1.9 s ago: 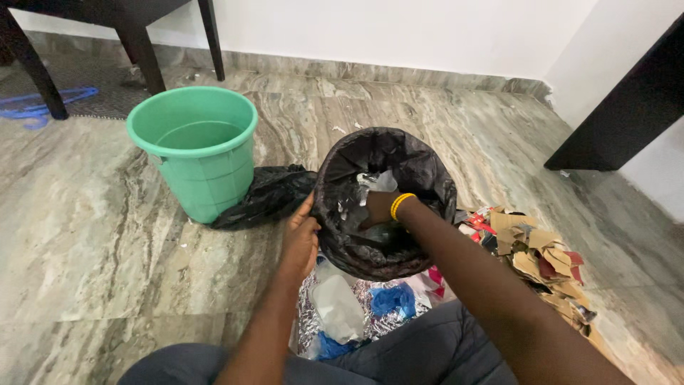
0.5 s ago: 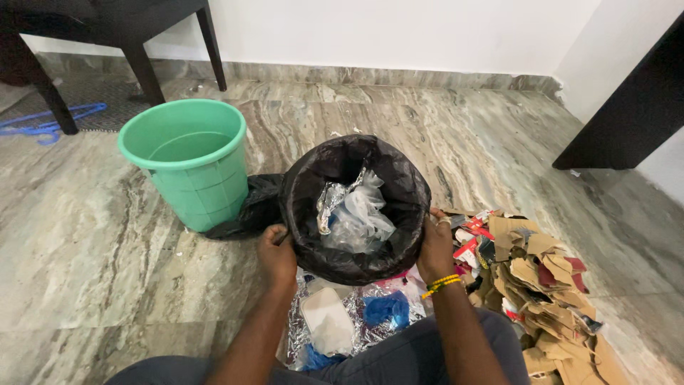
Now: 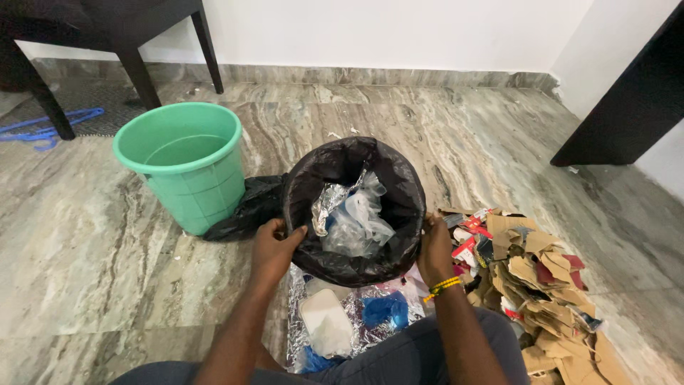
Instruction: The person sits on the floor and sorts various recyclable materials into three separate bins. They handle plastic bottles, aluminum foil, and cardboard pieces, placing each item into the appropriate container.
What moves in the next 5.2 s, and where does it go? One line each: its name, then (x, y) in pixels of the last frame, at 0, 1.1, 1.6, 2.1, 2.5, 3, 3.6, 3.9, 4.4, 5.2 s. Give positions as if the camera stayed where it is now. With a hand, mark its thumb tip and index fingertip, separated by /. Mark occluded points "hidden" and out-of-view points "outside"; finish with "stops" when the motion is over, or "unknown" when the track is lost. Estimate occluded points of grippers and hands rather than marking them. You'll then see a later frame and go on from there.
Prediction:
pink bin with black liner: (355, 212) (361, 217) (352, 204) (340, 184) (334, 189) (294, 278) stops
clear plastic bottle with blue label: hidden hidden hidden (324, 264) (324, 264) (324, 264) (324, 264) (324, 264) (324, 264) (342, 228)
crumpled clear plastic bag: (359, 220) (343, 225) (343, 209) (319, 192) (305, 243) stops
left hand: (305, 228)/(294, 229) (324, 229)/(322, 219) (320, 218)/(316, 217) (313, 211)/(304, 197) (309, 201)/(301, 182) (296, 301)/(291, 270) (258, 354)/(263, 348) (352, 310)/(334, 244) (295, 303)/(293, 245) (289, 208)/(266, 186)
right hand: (430, 217)/(415, 211) (343, 237)/(353, 211) (342, 233)/(352, 213) (340, 198)/(355, 181) (358, 208)/(353, 196) (390, 240)/(385, 230) (403, 286)/(398, 280) (378, 279)/(374, 263) (368, 286)/(363, 255) (393, 235)/(386, 213)

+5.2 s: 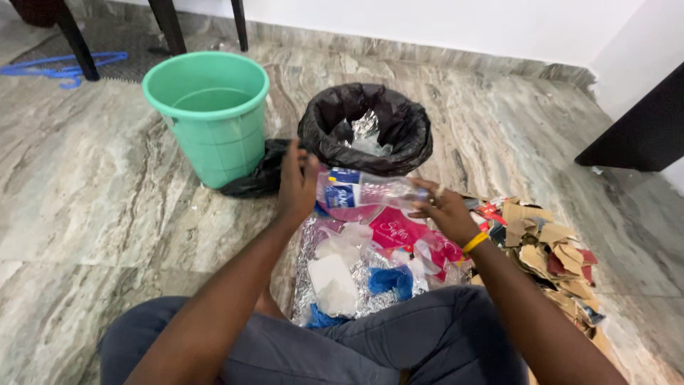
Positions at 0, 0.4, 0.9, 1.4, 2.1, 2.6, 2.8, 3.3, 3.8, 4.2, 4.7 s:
pink bin with black liner: (363, 141) (366, 154) (393, 165) (396, 163) (382, 150) (374, 153) stops
clear plastic bottle with blue label: (369, 190) (416, 120) hidden hidden (397, 146) stops
white plastic container: (332, 283) (332, 283) (332, 283) (332, 283) (332, 283) (332, 283) (338, 290) (338, 273) (349, 257) (370, 236) (394, 238)
left hand: (319, 165)/(297, 142) (342, 147)/(314, 137) (354, 186)/(329, 156) (356, 184)/(330, 151) (353, 146)/(331, 125) (337, 277)/(329, 226) (333, 295)/(334, 236) (332, 260)/(335, 248) (344, 246)/(346, 234) (338, 167)/(309, 162) (346, 153)/(327, 147)
right hand: (418, 204)/(412, 183) (463, 145)/(463, 126) (406, 152)/(406, 154) (405, 160)/(407, 165) (383, 167)/(397, 165) (359, 252)/(356, 225) (350, 277)/(358, 230) (351, 274)/(351, 254) (341, 260)/(345, 231) (360, 240)/(359, 227) (368, 249)/(364, 226)

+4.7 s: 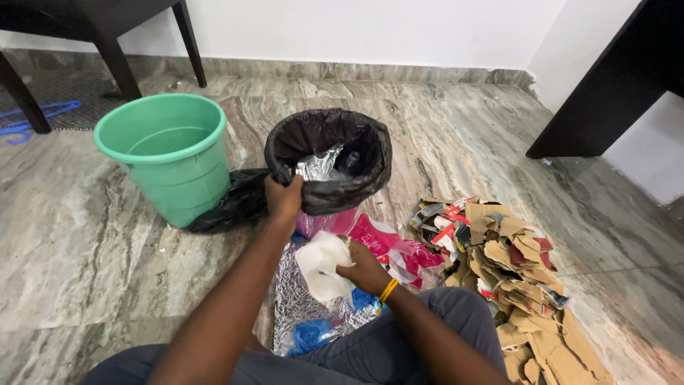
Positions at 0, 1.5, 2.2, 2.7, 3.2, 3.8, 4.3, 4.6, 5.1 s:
pink bin with black liner: (329, 171) (353, 209) (314, 179) stops
crumpled blue plastic piece: (366, 301) (366, 301) (366, 301) (366, 301) (366, 301) (342, 252) (319, 268) (338, 250) (324, 249)
blue plastic wrapper: (312, 335) (312, 335) (312, 335) (312, 335) (312, 335) (316, 277) (310, 290) (332, 255) (317, 254)
pink and clear plastic wrapper: (414, 262) (414, 262) (414, 262) (414, 262) (414, 262) (363, 284) (335, 303) (331, 283) (321, 263)
left hand: (299, 175)/(281, 171) (309, 241)/(301, 222) (294, 223)/(294, 210) (320, 310)/(318, 277) (311, 324)/(317, 294) (307, 270)/(309, 266) (323, 265)/(330, 255) (327, 259)/(305, 233) (322, 259)/(322, 242)
right hand: (334, 267)/(327, 244) (321, 207)/(312, 195) (382, 220)/(380, 209) (372, 237)/(370, 236) (364, 295)/(364, 263) (348, 252)/(345, 247) (323, 279)/(319, 248) (342, 255)/(340, 243) (333, 257)/(336, 223)

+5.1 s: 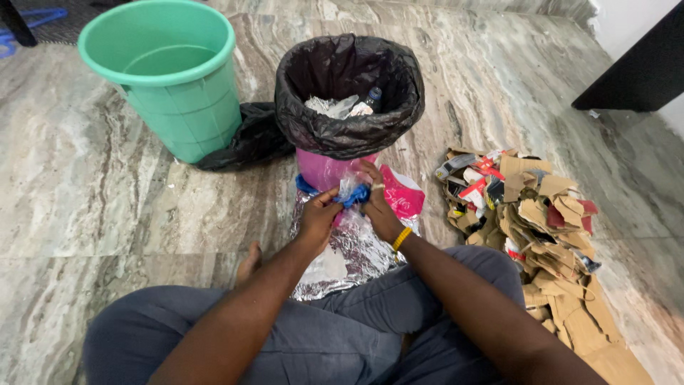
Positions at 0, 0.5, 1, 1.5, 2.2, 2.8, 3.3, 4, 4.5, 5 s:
pink bin with black liner: (347, 109) (347, 109) (352, 111) (362, 115) (379, 146) (378, 148) (355, 123) (354, 110) stops
crumpled blue plastic piece: (355, 196) (371, 184) (399, 184) (429, 168) (367, 133) (326, 109) stops
pink and clear plastic wrapper: (347, 211) (375, 182) (392, 181) (421, 160) (360, 142) (339, 135) (336, 109) stops
pink printed plastic packet: (402, 195) (402, 195) (402, 195) (402, 195) (402, 195) (402, 195) (402, 195) (402, 195) (388, 196) (352, 224)
small translucent plastic piece: (325, 266) (325, 266) (325, 266) (325, 266) (325, 266) (325, 266) (325, 266) (325, 266) (333, 245) (337, 231)
left hand: (344, 206)/(344, 188) (353, 173)/(335, 164) (334, 117)/(322, 126) (340, 146)/(337, 148) (351, 200)/(352, 196) (354, 205)/(354, 198) (339, 150)/(347, 152) (318, 262)/(326, 221) (322, 251)/(325, 233) (327, 241)/(326, 220)
right hand: (357, 205)/(362, 168) (364, 196)/(365, 175) (388, 184)/(386, 184) (431, 163)/(421, 151) (352, 128)/(345, 122) (335, 165)/(333, 154) (340, 143)/(356, 148) (388, 200)/(380, 190) (380, 225)/(387, 186) (359, 216)/(363, 206)

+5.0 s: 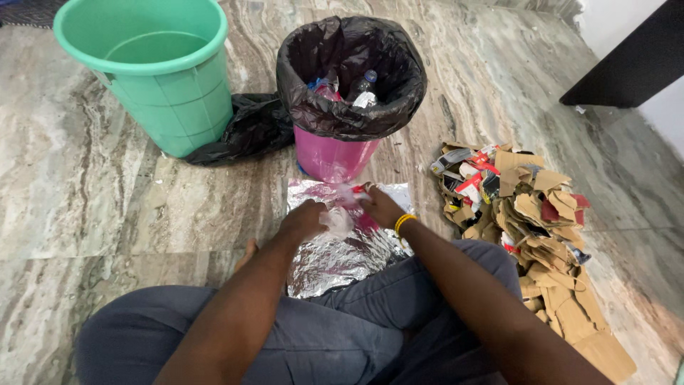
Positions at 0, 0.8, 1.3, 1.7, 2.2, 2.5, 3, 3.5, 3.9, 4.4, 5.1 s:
pink printed plastic packet: (361, 207) (350, 218) (350, 235) (363, 224) (359, 228) (360, 226) (361, 223) (370, 228) (358, 226) (359, 214) (355, 224)
small translucent plastic piece: (338, 220) (349, 199) (350, 199) (350, 199) (348, 202) (351, 201) (355, 198) (361, 206) (346, 209) (351, 196) (343, 212)
left hand: (326, 232)/(325, 211) (364, 223)/(357, 207) (255, 238)/(268, 235) (254, 241)/(265, 244) (276, 235)/(260, 235) (419, 225)/(379, 144) (339, 233)/(334, 185) (310, 252)/(305, 206) (308, 248)/(310, 213) (306, 238)/(312, 212) (309, 225)/(312, 218)
right hand: (358, 205)/(360, 196) (345, 208)/(344, 196) (346, 206)/(355, 185) (348, 213)/(354, 193) (344, 213)/(352, 195) (343, 212)/(349, 195) (352, 209)/(358, 193) (360, 220)/(371, 191) (350, 223)/(354, 208) (351, 209)/(351, 191) (349, 219)/(347, 205)

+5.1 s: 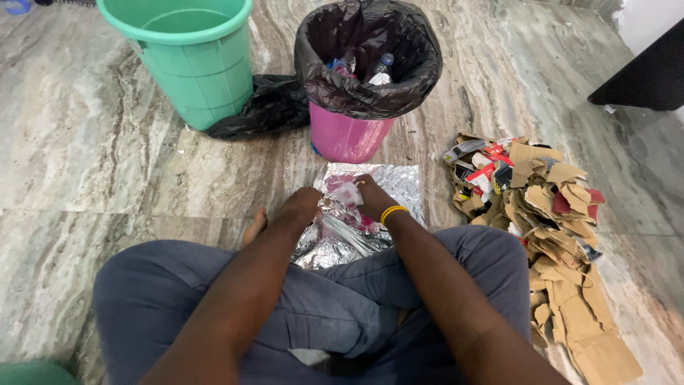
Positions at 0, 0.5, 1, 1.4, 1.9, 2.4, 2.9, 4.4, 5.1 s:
pink bin with black liner: (364, 77) (364, 77) (364, 77) (362, 83) (382, 75) (346, 87) (353, 82) stops
pink printed plastic packet: (358, 207) (370, 171) (401, 92) (390, 57) (357, 75) (353, 58) stops
small translucent plastic piece: (347, 195) (378, 156) (390, 94) (380, 58) hidden hidden hidden hidden hidden
aluminum foil sheet: (355, 218) (359, 212) (359, 212) (359, 212) (359, 212) (359, 212) (362, 220) (410, 204) (378, 204)
left hand: (314, 206)/(318, 200) (370, 183)/(370, 164) (356, 98)/(343, 67) (335, 86)/(303, 69) (341, 105)/(305, 79) (332, 84)/(283, 75) (324, 251)/(333, 190) (390, 244)/(396, 232) (363, 182)/(366, 170)
right hand: (354, 203)/(353, 190) (379, 164)/(372, 154) (391, 101)/(405, 74) (387, 70)/(396, 51) (359, 96)/(360, 93) (389, 60)/(378, 70) (378, 238)/(389, 192) (411, 166)/(419, 157) (367, 179)/(369, 158)

